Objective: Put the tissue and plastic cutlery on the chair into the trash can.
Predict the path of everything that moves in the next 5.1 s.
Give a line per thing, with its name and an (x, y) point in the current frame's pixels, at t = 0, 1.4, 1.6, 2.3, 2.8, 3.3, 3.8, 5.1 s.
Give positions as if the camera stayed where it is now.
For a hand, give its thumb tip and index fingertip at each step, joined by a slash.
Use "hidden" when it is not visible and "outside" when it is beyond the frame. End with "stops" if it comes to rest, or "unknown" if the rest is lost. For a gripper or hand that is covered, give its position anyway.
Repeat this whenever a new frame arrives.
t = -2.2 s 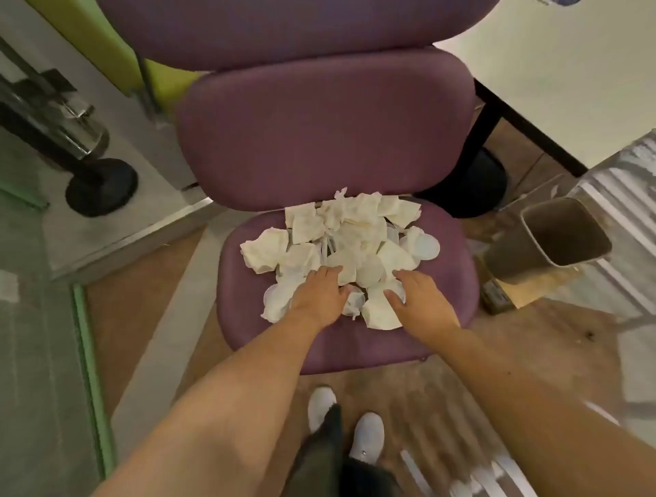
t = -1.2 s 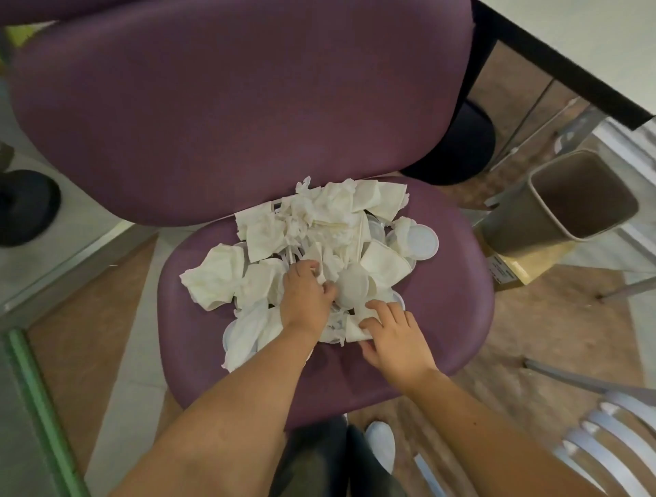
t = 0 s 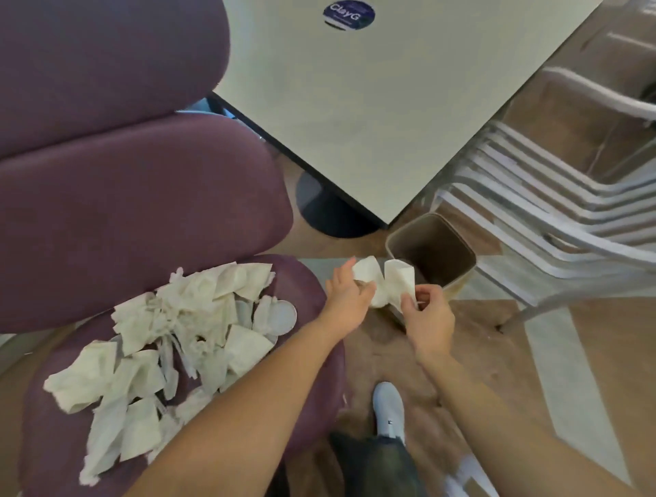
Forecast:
square folded tissue: (246, 348) (251, 338) (247, 341) (252, 347) (305, 304) (421, 258) hidden hidden
round plastic lid: (281, 318) (281, 318) (281, 318) (296, 325) (348, 305) (444, 262) hidden hidden
crumpled white tissue: (263, 316) (263, 316) (263, 316) (263, 316) (263, 316) (263, 316) (263, 316) (247, 313)
left hand: (371, 283)/(353, 258) (260, 348)/(239, 336) (257, 351)/(221, 339) (244, 347)/(228, 339) (303, 315)/(289, 295) (420, 265)/(411, 245) (420, 251)/(410, 241) (246, 319)/(239, 314)
right hand: (408, 293)/(415, 290) (301, 314)/(299, 310) (278, 325)/(290, 294) (302, 321)/(293, 307) (358, 303)/(359, 289) (449, 262)/(453, 251) (441, 264)/(437, 254) (258, 326)/(262, 324)

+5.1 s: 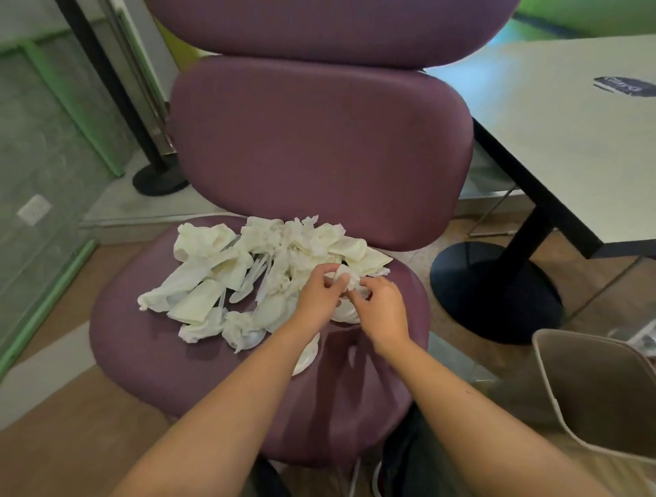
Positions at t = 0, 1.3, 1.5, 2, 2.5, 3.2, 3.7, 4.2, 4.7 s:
crumpled white tissue: (345, 279) (287, 235) (276, 250) (261, 273) (267, 284) (260, 263) (266, 248) (300, 244) (352, 245)
left hand: (345, 274)/(342, 268) (277, 229)/(289, 242) (266, 237)/(260, 241) (260, 256)/(266, 250) (253, 261)/(274, 269) (246, 233)/(266, 244) (273, 237)/(272, 236) (290, 216)/(304, 232) (347, 230)/(357, 225)
right hand: (350, 289)/(353, 294) (284, 237)/(287, 226) (264, 260)/(266, 250) (255, 277)/(259, 260) (260, 266)/(258, 266) (249, 249)/(251, 243) (298, 248)/(300, 236) (307, 233)/(300, 240) (355, 245)/(346, 237)

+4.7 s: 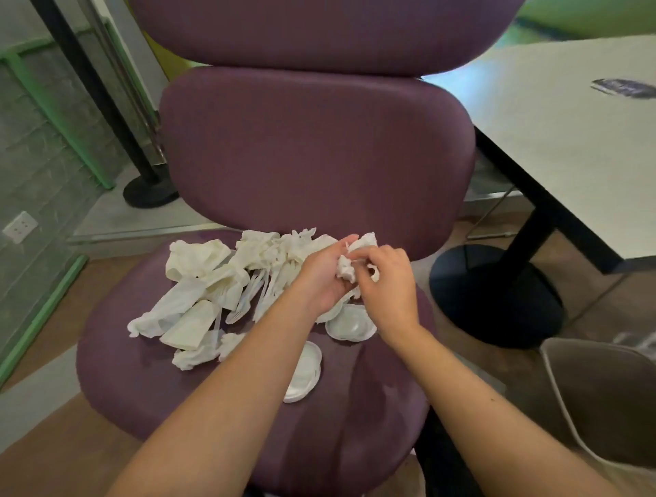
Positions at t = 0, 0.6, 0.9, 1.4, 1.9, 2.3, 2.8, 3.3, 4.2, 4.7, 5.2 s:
crumpled white tissue: (354, 260) (557, 324) (619, 364) (579, 412) hidden hidden hidden hidden hidden hidden hidden
round plastic lid: (343, 324) (343, 324) (343, 324) (343, 324) (343, 324) (343, 324) (343, 324) (344, 310) (538, 340) (597, 436) hidden
round plastic lid: (358, 323) (358, 323) (358, 323) (358, 323) (358, 323) (358, 323) (358, 323) (365, 333) (573, 371) (620, 444) hidden
left hand: (349, 246)/(358, 239) (553, 314)/(564, 313) (601, 350)/(600, 344) (559, 393)/(544, 360) (540, 379)/(538, 370) (429, 314)/(425, 310) (360, 340)/(352, 306) (345, 320)/(349, 301) (526, 339)/(541, 313) (608, 408)/(591, 368) (473, 344)/(473, 337)
right hand: (358, 263)/(348, 254) (561, 319)/(553, 303) (629, 363)/(640, 359) (598, 405)/(581, 389) (569, 363)/(555, 349) (446, 323)/(442, 318) (373, 328)/(377, 307) (386, 329)/(376, 310) (603, 371)/(593, 347) (637, 427)/(641, 411) (493, 367)/(485, 360)

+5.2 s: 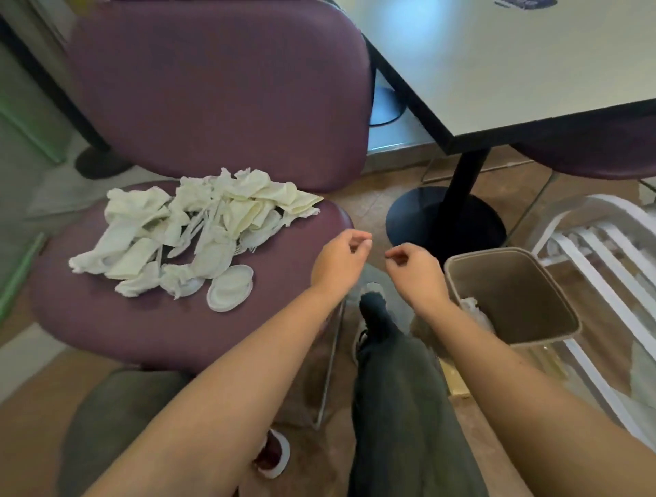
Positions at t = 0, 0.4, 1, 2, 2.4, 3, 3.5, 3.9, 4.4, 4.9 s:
round plastic lid: (229, 292) (229, 292) (220, 293) (380, 241) (477, 265) hidden hidden hidden hidden hidden
round plastic lid: (236, 279) (236, 279) (230, 271) (418, 245) (506, 280) hidden hidden hidden hidden hidden
round plastic lid: (211, 260) (211, 260) (211, 260) (211, 260) (211, 260) (211, 260) (211, 260) (211, 260) (212, 258) (258, 244)
round plastic lid: hidden hidden (231, 290) (231, 290) (231, 290) (231, 290) (231, 290) (231, 290) (237, 288) (302, 257)
left hand: (368, 241)/(371, 237) (238, 284)/(222, 274) (235, 299)/(215, 285) (376, 248)/(380, 221) (472, 270)/(482, 245) (442, 246)/(441, 235) (275, 239)/(277, 249) (210, 264)/(199, 250) (217, 268)/(192, 240) (253, 243)/(251, 227)
right hand: (387, 260)/(383, 256) (277, 266)/(276, 270) (218, 274)/(252, 260) (425, 247)/(434, 232) (512, 277)/(522, 269) (457, 267)/(456, 258) (317, 255)/(318, 259) (253, 274)/(257, 275) (231, 293)/(250, 267) (316, 255)/(308, 235)

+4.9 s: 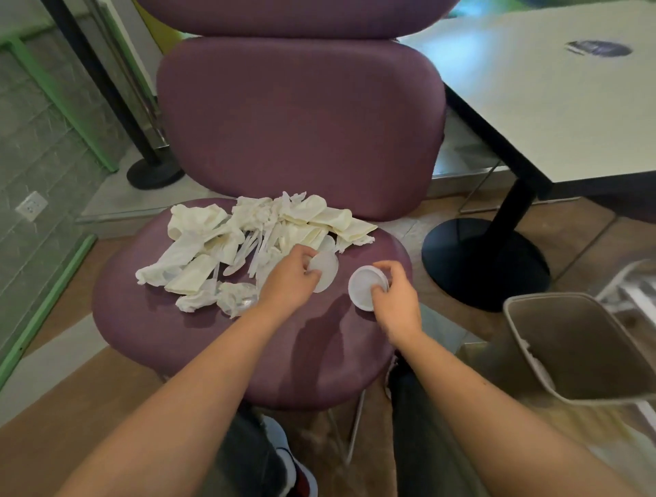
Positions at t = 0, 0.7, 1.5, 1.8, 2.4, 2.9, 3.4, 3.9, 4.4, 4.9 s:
round plastic lid: (322, 271) (534, 310) hidden hidden hidden hidden hidden hidden hidden hidden
round plastic lid: (367, 288) (574, 324) hidden hidden hidden hidden hidden hidden hidden hidden
round plastic lid: hidden (277, 281) (277, 281) (277, 281) (277, 281) (279, 277) (294, 279) (434, 273) (555, 319) hidden
round plastic lid: (320, 250) (320, 250) (320, 250) (320, 250) (320, 250) (322, 250) (339, 276) (467, 278) (596, 336) hidden
left hand: (318, 270)/(315, 253) (528, 312)/(538, 286) (504, 289)/(507, 279) (405, 264)/(409, 258) (283, 283)/(259, 263) (284, 282)/(262, 260) (294, 280)/(286, 260) (430, 276)/(436, 248) (556, 321)/(560, 296) (547, 303)/(539, 287)
right hand: (382, 287)/(375, 266) (582, 324)/(596, 312) (522, 311)/(516, 302) (435, 288)/(430, 284) (330, 273)/(334, 278) (318, 257)/(330, 270) (347, 270)/(349, 269) (478, 271)/(484, 260) (610, 333)/(615, 324) (571, 330)/(565, 324)

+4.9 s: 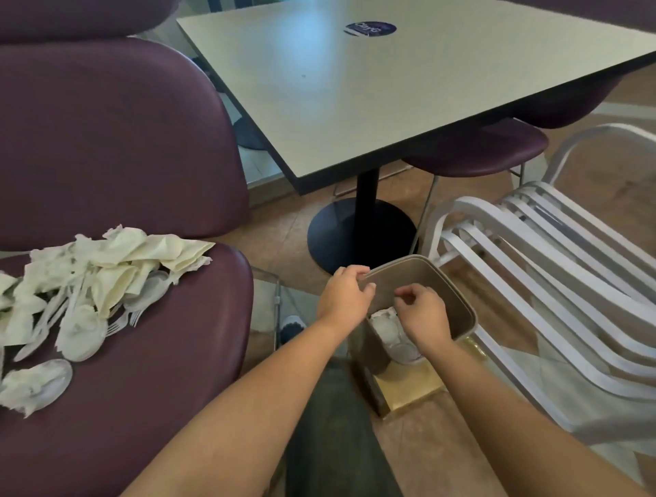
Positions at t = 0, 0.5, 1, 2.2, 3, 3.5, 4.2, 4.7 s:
folded cream tissue: (117, 245) (117, 245) (129, 240) (182, 236) (387, 286) hidden hidden hidden
folded cream tissue: (160, 248) (160, 248) (177, 251) (231, 224) (420, 282) hidden hidden hidden
left hand: (372, 280)/(367, 265) (225, 262)/(228, 258) (133, 252)/(122, 238) (159, 242)/(156, 217) (383, 290)/(384, 262) (362, 279)/(360, 265) (162, 288)/(169, 277) (119, 309)/(109, 279)
right hand: (398, 298)/(394, 293) (260, 279)/(258, 280) (186, 263)/(185, 254) (225, 231)/(228, 243) (411, 290)/(426, 289) (376, 295)/(380, 283) (208, 298)/(205, 295) (175, 280)/(173, 267)

